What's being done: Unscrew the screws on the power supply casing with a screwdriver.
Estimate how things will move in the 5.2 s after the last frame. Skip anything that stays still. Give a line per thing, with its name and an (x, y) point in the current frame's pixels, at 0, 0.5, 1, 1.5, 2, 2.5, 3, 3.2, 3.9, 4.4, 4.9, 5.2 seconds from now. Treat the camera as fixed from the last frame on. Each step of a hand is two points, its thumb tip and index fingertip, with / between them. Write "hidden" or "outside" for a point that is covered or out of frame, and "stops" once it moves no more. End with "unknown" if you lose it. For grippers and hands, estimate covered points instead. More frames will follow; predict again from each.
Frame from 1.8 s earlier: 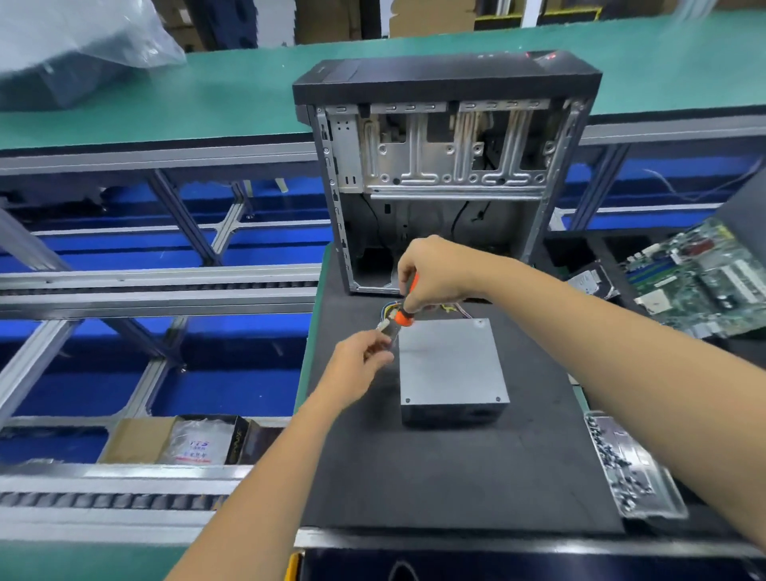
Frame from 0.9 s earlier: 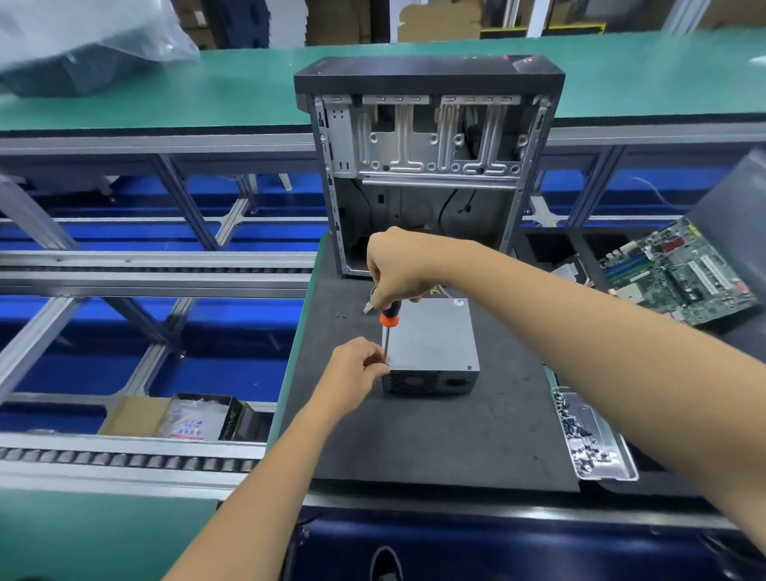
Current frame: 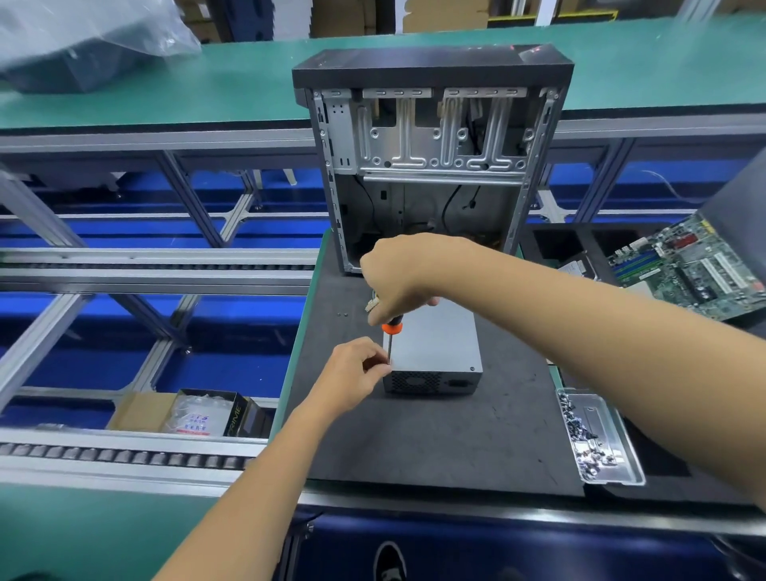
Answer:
left hand: (388, 363)/(390, 364) (394, 367)/(381, 372) (394, 369)/(380, 372) (395, 368)/(378, 371) stops
right hand: (370, 304)/(401, 294) (381, 325)/(383, 313) (375, 303)/(392, 292) (368, 279)/(369, 280) (378, 301)/(370, 282) (390, 301)/(375, 285) (375, 308)/(358, 293) (334, 285)/(391, 284) (367, 314)/(370, 295) (351, 297)/(380, 287) (361, 274)/(389, 280) (375, 313)/(364, 294)

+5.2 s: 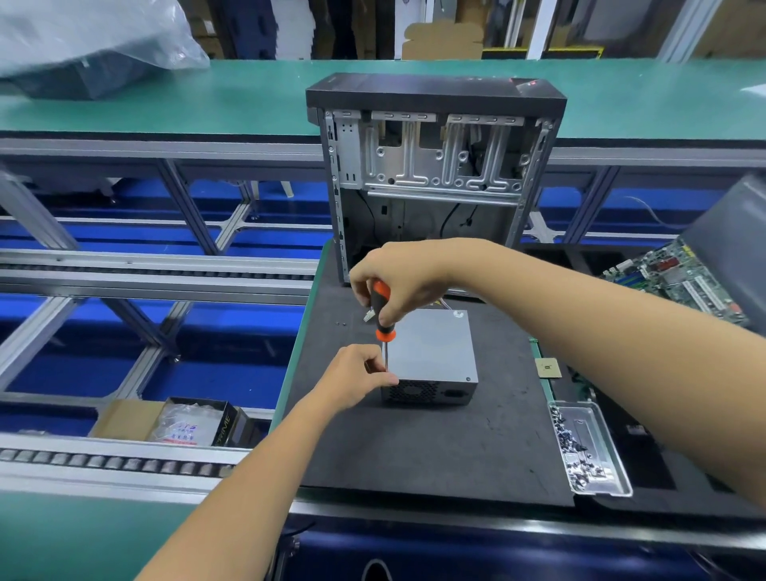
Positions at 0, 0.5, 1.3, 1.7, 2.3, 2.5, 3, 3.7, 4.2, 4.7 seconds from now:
right hand: (380, 321)/(371, 302) (383, 318)/(374, 299) (385, 309)/(374, 299) (381, 312)/(378, 297) (364, 303)/(393, 298) (384, 304)/(383, 292) (369, 294)/(387, 293) (384, 325)/(382, 310) (379, 316)/(368, 304) (389, 310)/(373, 295)

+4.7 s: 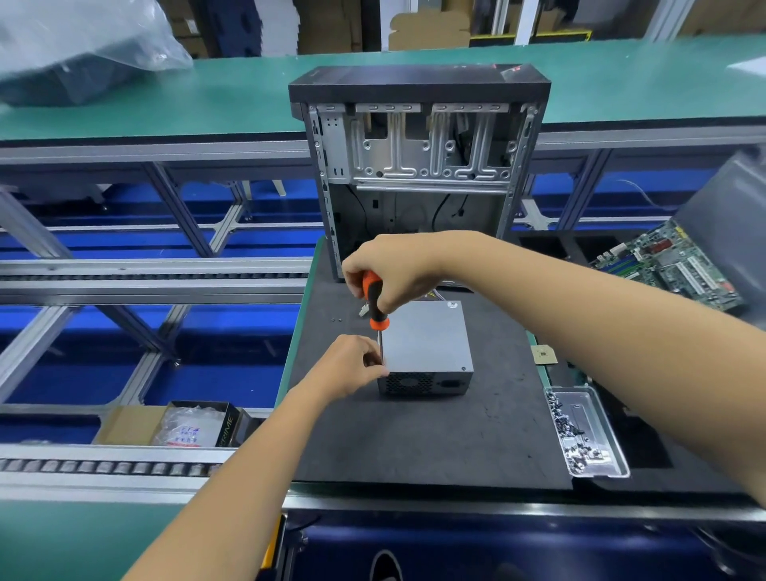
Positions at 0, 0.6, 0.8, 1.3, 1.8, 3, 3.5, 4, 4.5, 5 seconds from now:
orange and black screwdriver: (379, 321) (383, 321) (384, 322) (386, 324) (369, 306) (357, 282) (374, 274) (461, 299) (491, 319) (486, 320)
left hand: (387, 368)/(380, 369) (387, 368)/(378, 371) (387, 369)/(377, 372) (387, 365)/(380, 370) (325, 337)/(328, 335) (332, 321)/(326, 316) (324, 307)/(328, 309) (437, 339)/(440, 339) (468, 367)/(468, 368) (461, 364)/(463, 365)
right hand: (380, 302)/(364, 289) (357, 287)/(381, 283) (367, 313)/(366, 285) (378, 311)/(372, 295) (368, 308)/(403, 299) (356, 280)/(381, 273) (374, 272)/(393, 268) (456, 276)/(474, 278) (481, 294)/(498, 292) (472, 294)/(493, 289)

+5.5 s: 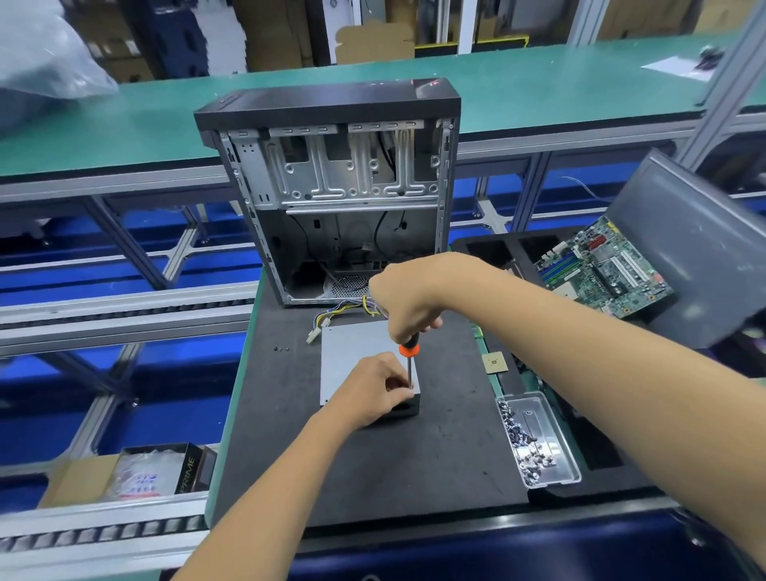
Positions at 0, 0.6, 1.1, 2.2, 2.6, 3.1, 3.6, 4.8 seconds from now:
right hand: (406, 322)/(415, 322) (413, 330)/(403, 329) (397, 311)/(414, 320) (398, 347)/(391, 338) (387, 301)/(402, 309) (371, 327)/(403, 318) (414, 328)/(395, 323) (382, 313)/(404, 313)

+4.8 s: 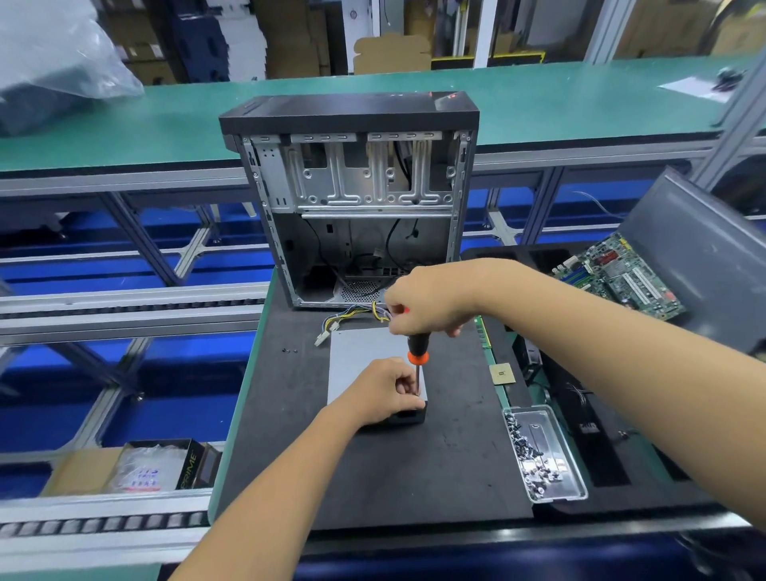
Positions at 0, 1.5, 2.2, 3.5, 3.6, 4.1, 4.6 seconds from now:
right hand: (394, 319)/(415, 319) (406, 323)/(413, 320) (407, 347)/(403, 326) (414, 334)/(402, 317) (419, 341)/(399, 322) (420, 338)/(404, 321) (397, 310)/(420, 317)

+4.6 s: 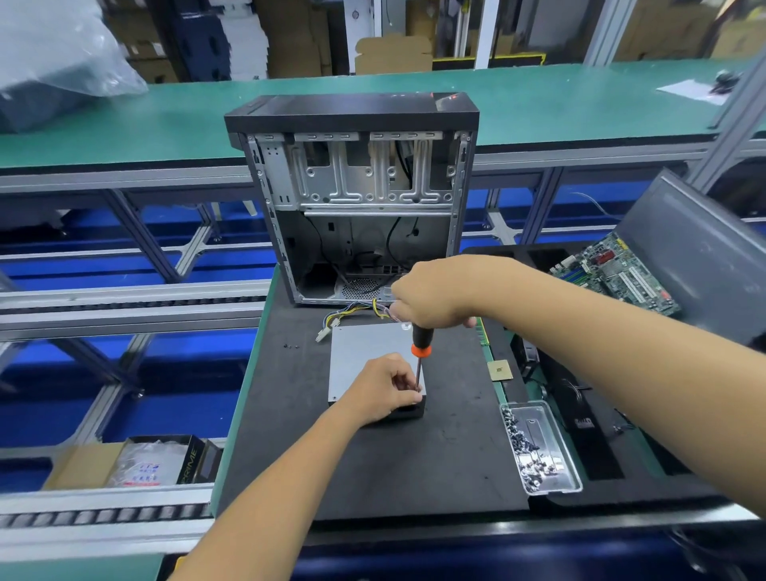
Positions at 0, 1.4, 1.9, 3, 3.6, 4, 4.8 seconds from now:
orange and black screwdriver: (421, 347) (422, 347) (420, 347) (424, 348) (425, 345) (425, 329) (354, 334)
left hand: (418, 395)/(413, 391) (414, 397)/(415, 392) (416, 396)/(418, 389) (423, 394)/(412, 392) (423, 392)/(411, 390) (402, 374)/(400, 376) (290, 356)/(282, 361)
right hand: (397, 305)/(419, 312) (405, 312)/(417, 313) (411, 322)/(409, 316) (423, 343)/(413, 328) (420, 332)/(417, 318) (422, 316)/(429, 301) (356, 347)/(361, 334)

